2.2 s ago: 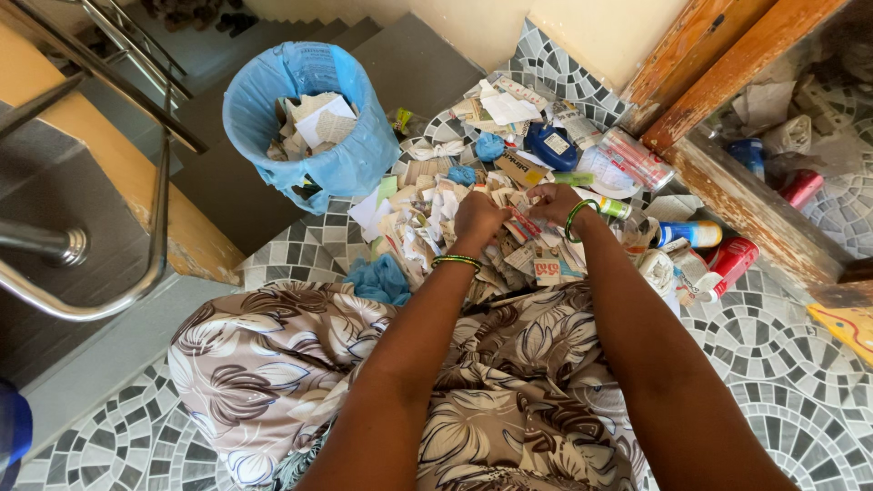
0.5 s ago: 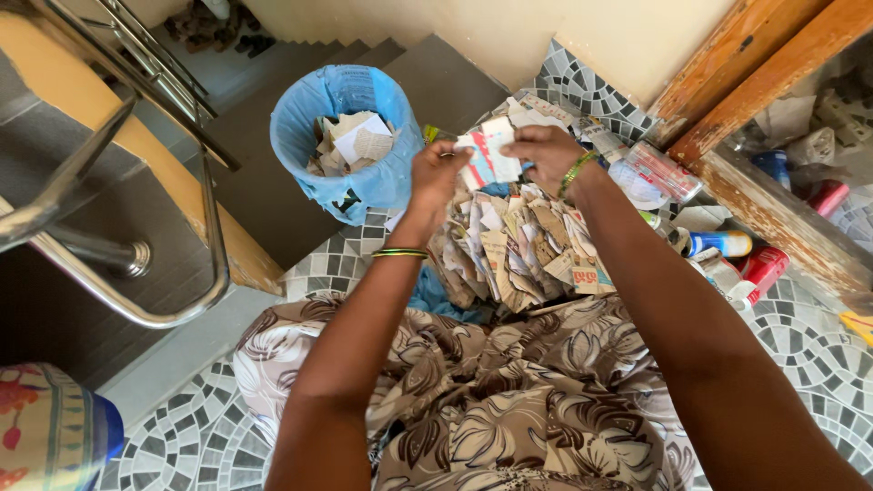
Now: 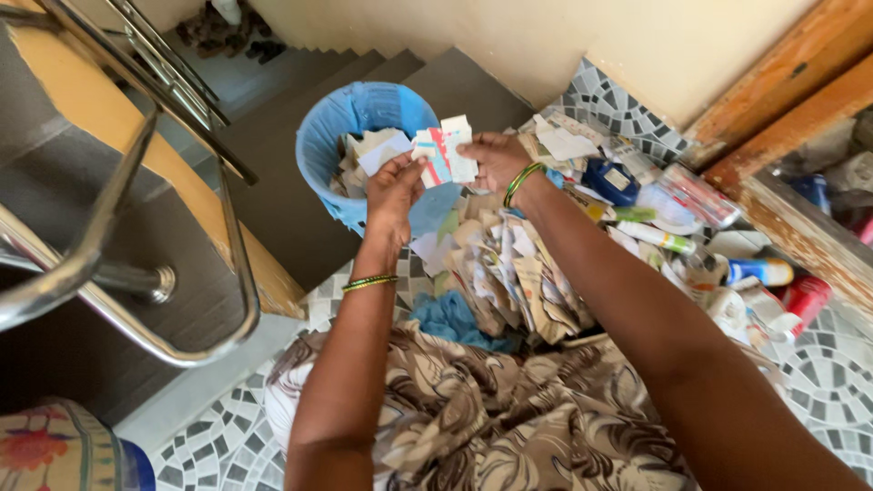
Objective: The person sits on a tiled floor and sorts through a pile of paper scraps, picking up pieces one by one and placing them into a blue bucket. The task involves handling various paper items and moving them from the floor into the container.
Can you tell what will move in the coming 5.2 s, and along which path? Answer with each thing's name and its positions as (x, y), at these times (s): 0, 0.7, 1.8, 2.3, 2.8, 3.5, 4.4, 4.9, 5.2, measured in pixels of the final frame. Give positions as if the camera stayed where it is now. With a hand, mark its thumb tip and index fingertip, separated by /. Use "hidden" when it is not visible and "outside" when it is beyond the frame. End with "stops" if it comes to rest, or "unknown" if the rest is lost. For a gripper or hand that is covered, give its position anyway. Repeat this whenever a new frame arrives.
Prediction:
white paper scrap with red and blue print: (445, 153) (399, 152) (385, 178) stops
plain brown cardboard scrap: (584, 247) (584, 247) (584, 247) (584, 247) (584, 247) (584, 247) (584, 244) (578, 234) (559, 222)
left hand: (425, 157)/(425, 151) (340, 143)/(374, 143) (339, 140)/(352, 138) (344, 121)/(382, 102) (470, 166)/(487, 154) (562, 182)/(555, 199) (569, 208)/(544, 212) (564, 204)/(547, 207) (534, 197)/(524, 190)
right hand: (461, 148)/(463, 149) (422, 151)/(418, 145) (413, 150)/(415, 140) (454, 124)/(457, 113) (577, 146)/(571, 129) (628, 191)/(619, 187) (583, 230)/(580, 221) (585, 224)/(579, 208) (566, 210)/(556, 195)

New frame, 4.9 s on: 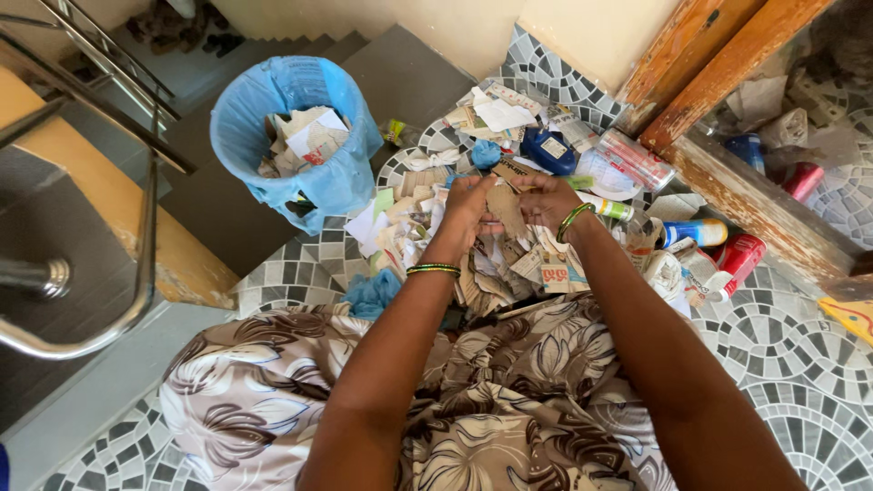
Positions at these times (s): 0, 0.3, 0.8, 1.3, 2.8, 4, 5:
plain brown cardboard scrap: (505, 206) (478, 191) (388, 162) (321, 139) (310, 155) hidden (314, 147)
left hand: (494, 176)/(482, 182) (458, 170)/(452, 164) (374, 154)/(379, 153) (312, 141)/(315, 140) (295, 149)/(277, 138) (338, 102)/(331, 63) (505, 150)/(499, 150)
right hand: (519, 198)/(515, 182) (493, 182)/(485, 167) (408, 152)/(405, 143) (346, 130)/(342, 126) (337, 119)/(334, 124) (517, 89)/(498, 90) (562, 176)/(563, 176)

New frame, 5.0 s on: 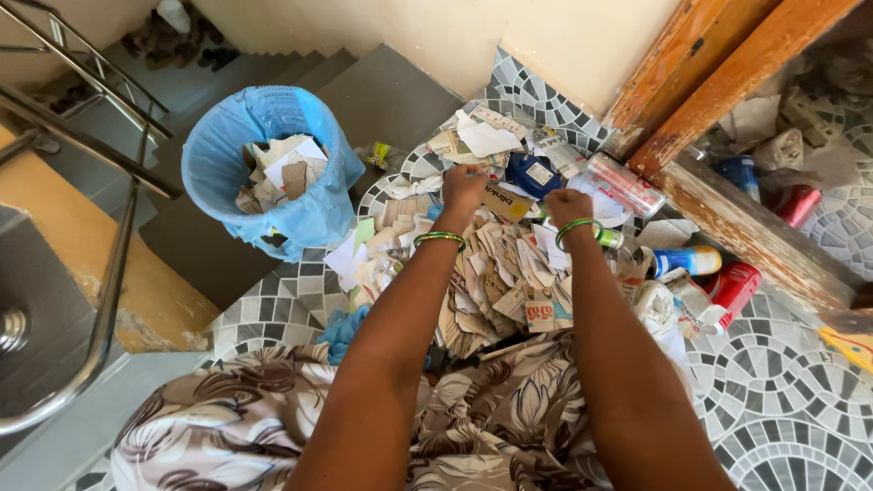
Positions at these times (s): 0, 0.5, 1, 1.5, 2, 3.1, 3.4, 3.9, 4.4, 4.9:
brown and yellow blinkit paper piece: (505, 202) (503, 202) (500, 198) (501, 190) (497, 184) (272, 211) (258, 190) (251, 178) hidden hidden
left hand: (486, 175)/(482, 175) (485, 192)/(472, 181) (484, 196)/(470, 180) (489, 195)/(475, 178) (482, 190)/(463, 170) (274, 209)/(250, 190) (258, 192)/(238, 179) (254, 184)/(231, 169) (259, 191)/(235, 167) (261, 181)/(234, 153)
right hand: (547, 198)/(549, 197) (531, 210)/(537, 202) (522, 208)/(526, 206) (526, 205)/(528, 199) (528, 201)/(529, 192) (327, 210)/(325, 193) (314, 177)/(311, 164) (307, 166)/(303, 158) (303, 164)/(305, 152) (326, 149)/(328, 136)

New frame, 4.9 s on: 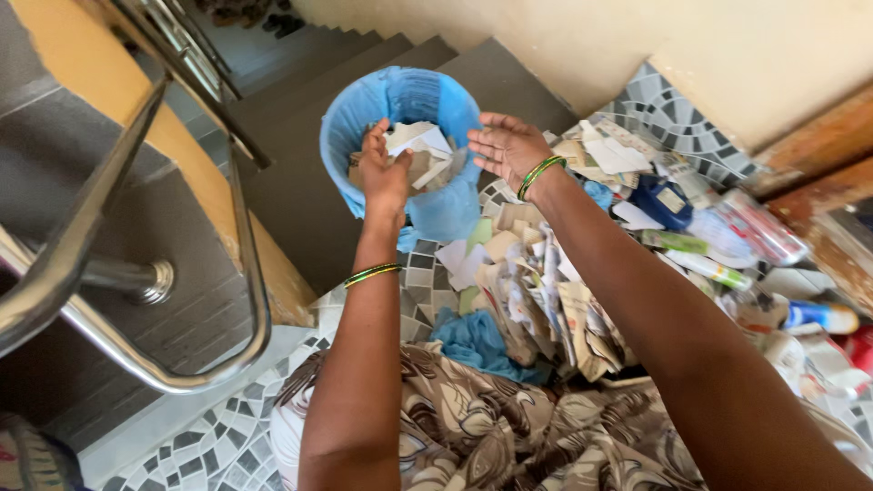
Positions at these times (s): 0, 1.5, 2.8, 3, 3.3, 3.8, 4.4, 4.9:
bunch of white paper and newspaper scraps: hidden (677, 266) (677, 266) (678, 262) (675, 261) (676, 251) (648, 233) (572, 220)
left hand: (411, 155)/(388, 123) (676, 196)/(667, 178) (656, 239)/(649, 230) (666, 246)/(655, 231) (666, 255)/(657, 238) (660, 250)/(648, 231) (623, 236)/(608, 212) (548, 232)/(530, 204)
right hand: (486, 132)/(482, 119) (749, 188)/(741, 178) (684, 242)/(676, 242) (683, 243)/(677, 242) (679, 243)/(672, 243) (690, 239)/(687, 241) (678, 233)/(666, 239) (633, 201)/(583, 213)

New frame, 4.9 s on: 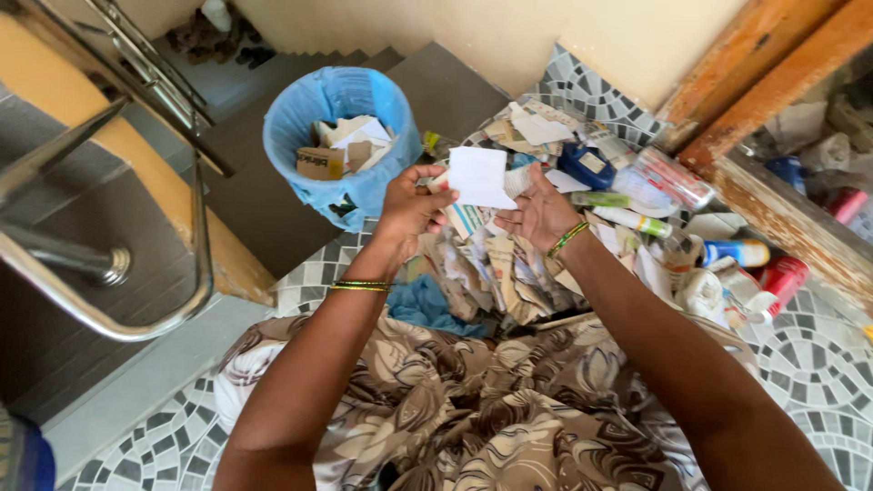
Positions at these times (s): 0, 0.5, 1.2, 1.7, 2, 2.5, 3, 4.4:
bunch of white paper and newspaper scraps: (479, 181) (405, 156) (360, 137) (355, 143) (356, 147) (346, 154) (353, 158) (353, 158)
left hand: (457, 194)/(444, 173) (390, 173)/(380, 169) (349, 153)/(339, 151) (347, 162)/(343, 159) (349, 164)/(346, 158) (346, 161)/(316, 149) (580, 329)/(605, 326) (590, 180)/(590, 189)
right hand: (537, 163)/(501, 181) (461, 127)/(433, 142) (395, 117)/(387, 121) (391, 109)/(391, 127) (388, 111)/(392, 129) (398, 114)/(397, 129) (463, 100)/(449, 103) (644, 171)/(632, 172)

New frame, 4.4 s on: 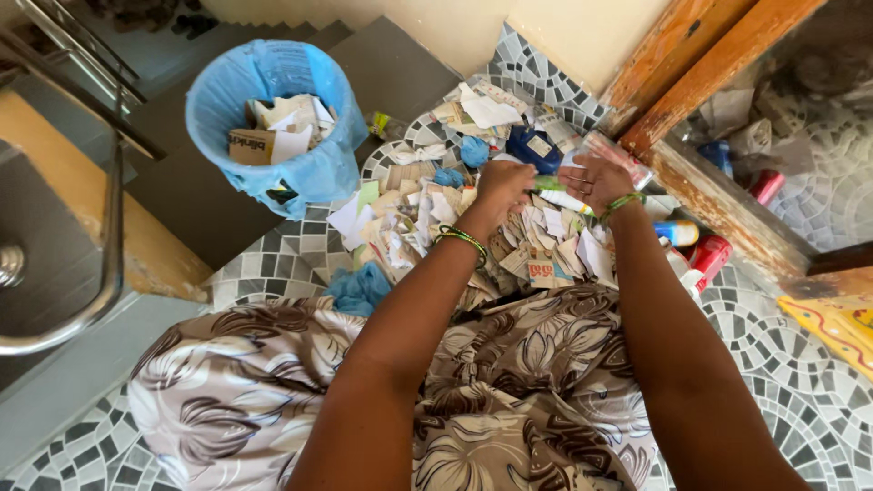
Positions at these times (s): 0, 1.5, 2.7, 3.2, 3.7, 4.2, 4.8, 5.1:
bunch of white paper scraps with barcode: (551, 221) (539, 220) (465, 180) (389, 182) (331, 143) (285, 120) (262, 115) (267, 120)
left hand: (532, 167)/(533, 175) (527, 197)/(521, 194) (445, 166)/(435, 153) (362, 171)/(351, 159) (303, 145)/(294, 138) (251, 123)/(267, 118) (215, 121)/(243, 110) (220, 120)/(254, 112)
right hand: (585, 158)/(574, 159) (547, 207)/(550, 209) (518, 176)/(513, 184) (441, 157)/(404, 160) (374, 135)/(368, 124) (328, 120)/(325, 109) (307, 110)/(302, 96) (307, 111)/(302, 106)

